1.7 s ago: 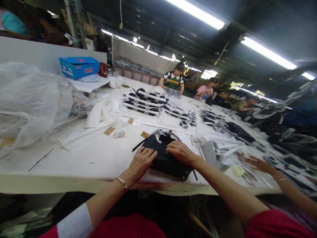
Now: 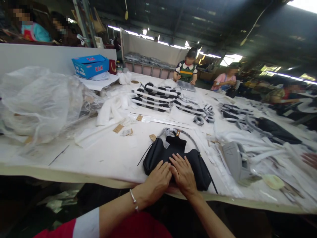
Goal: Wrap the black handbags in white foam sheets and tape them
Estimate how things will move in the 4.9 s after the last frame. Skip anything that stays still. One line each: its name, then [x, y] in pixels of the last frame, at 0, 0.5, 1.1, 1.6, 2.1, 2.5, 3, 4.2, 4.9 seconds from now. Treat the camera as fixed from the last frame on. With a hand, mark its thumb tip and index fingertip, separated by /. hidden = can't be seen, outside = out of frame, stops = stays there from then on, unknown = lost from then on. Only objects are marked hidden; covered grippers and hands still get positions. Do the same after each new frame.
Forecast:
black handbag: [174, 164] [174, 160] [175, 160] [176, 159] [176, 161] [175, 160] [175, 159] [174, 158] [172, 157]
left hand: [169, 178]/[174, 172] [155, 139]/[159, 138] [161, 139]/[167, 132] [160, 133]/[164, 131] [155, 137]/[154, 131] [153, 135]/[154, 131] [169, 152]/[170, 144] [178, 148]/[178, 142] [171, 166]/[177, 156]
right hand: [172, 165]/[169, 157] [174, 165]/[170, 157] [175, 165]/[171, 156] [175, 164]/[171, 155] [175, 162]/[171, 155] [174, 160]/[171, 151] [172, 158]/[171, 150] [177, 159]/[175, 151] [176, 160]/[176, 151]

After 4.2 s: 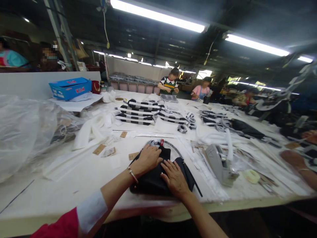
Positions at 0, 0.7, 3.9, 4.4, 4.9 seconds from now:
white foam sheet: hidden hidden [170, 125] [164, 125] [186, 111]
left hand: [161, 162]/[161, 156] [158, 183]/[162, 171] [157, 185]/[165, 177] unknown
right hand: [163, 174]/[161, 165] [161, 175]/[162, 165] [184, 135]/[181, 133] [170, 130]/[169, 130] [193, 111]/[194, 114]

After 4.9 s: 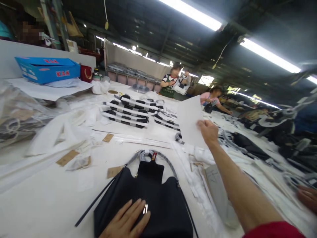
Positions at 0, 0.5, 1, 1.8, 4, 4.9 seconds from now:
black handbag: [145, 204] [142, 211] [137, 224] [143, 221] [140, 212] [147, 209]
white foam sheet: [191, 121] [149, 206] [145, 209] [145, 209] [140, 206] [150, 201]
left hand: [134, 228]/[150, 216] outside/[146, 229] outside outside/[137, 227] outside/[150, 224] [152, 237]/[152, 228]
right hand: [201, 122]/[200, 125] [161, 226]/[150, 220] [149, 229]/[140, 212] outside/[134, 223] [148, 220]/[147, 220] [155, 202]/[154, 186]

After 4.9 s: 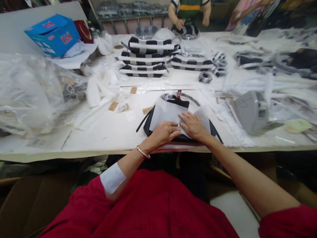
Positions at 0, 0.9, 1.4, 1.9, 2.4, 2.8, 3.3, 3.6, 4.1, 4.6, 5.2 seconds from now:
white foam sheet: [177, 119] [178, 120] [176, 118] [179, 122] [179, 122] [178, 123] [177, 122] [176, 123] [178, 126] stops
left hand: [182, 134]/[181, 133] [182, 140]/[183, 129] [173, 124]/[175, 123] [174, 115]/[172, 112] [175, 115]/[170, 114] [174, 112]/[169, 113] [173, 112]/[169, 113] [166, 111]/[167, 110] [164, 112]/[167, 107] [163, 110]/[167, 108] [162, 111]/[167, 105]
right hand: [181, 123]/[179, 115] [185, 120]/[180, 117] [172, 116]/[169, 114] [180, 111]/[178, 109] [177, 111]/[180, 115] [176, 110]/[180, 116] [181, 107]/[189, 96] [179, 110]/[180, 105] [176, 116]/[173, 113] [179, 123]/[175, 121] [179, 129]/[173, 125]

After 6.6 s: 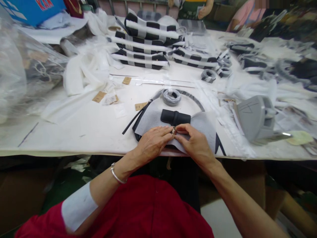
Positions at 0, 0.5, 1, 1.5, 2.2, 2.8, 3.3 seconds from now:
left hand: [168, 141]/[175, 136] [169, 140]/[174, 138] [171, 139]/[173, 140] [168, 134]/[172, 127] [160, 140]/[161, 125] [162, 141]/[168, 128] [161, 140]/[163, 133]
right hand: [176, 135]/[175, 129] [174, 130]/[175, 131] [175, 130]/[174, 132] [179, 132]/[178, 125] [195, 141]/[187, 129] [191, 141]/[187, 129] [194, 145]/[194, 128]

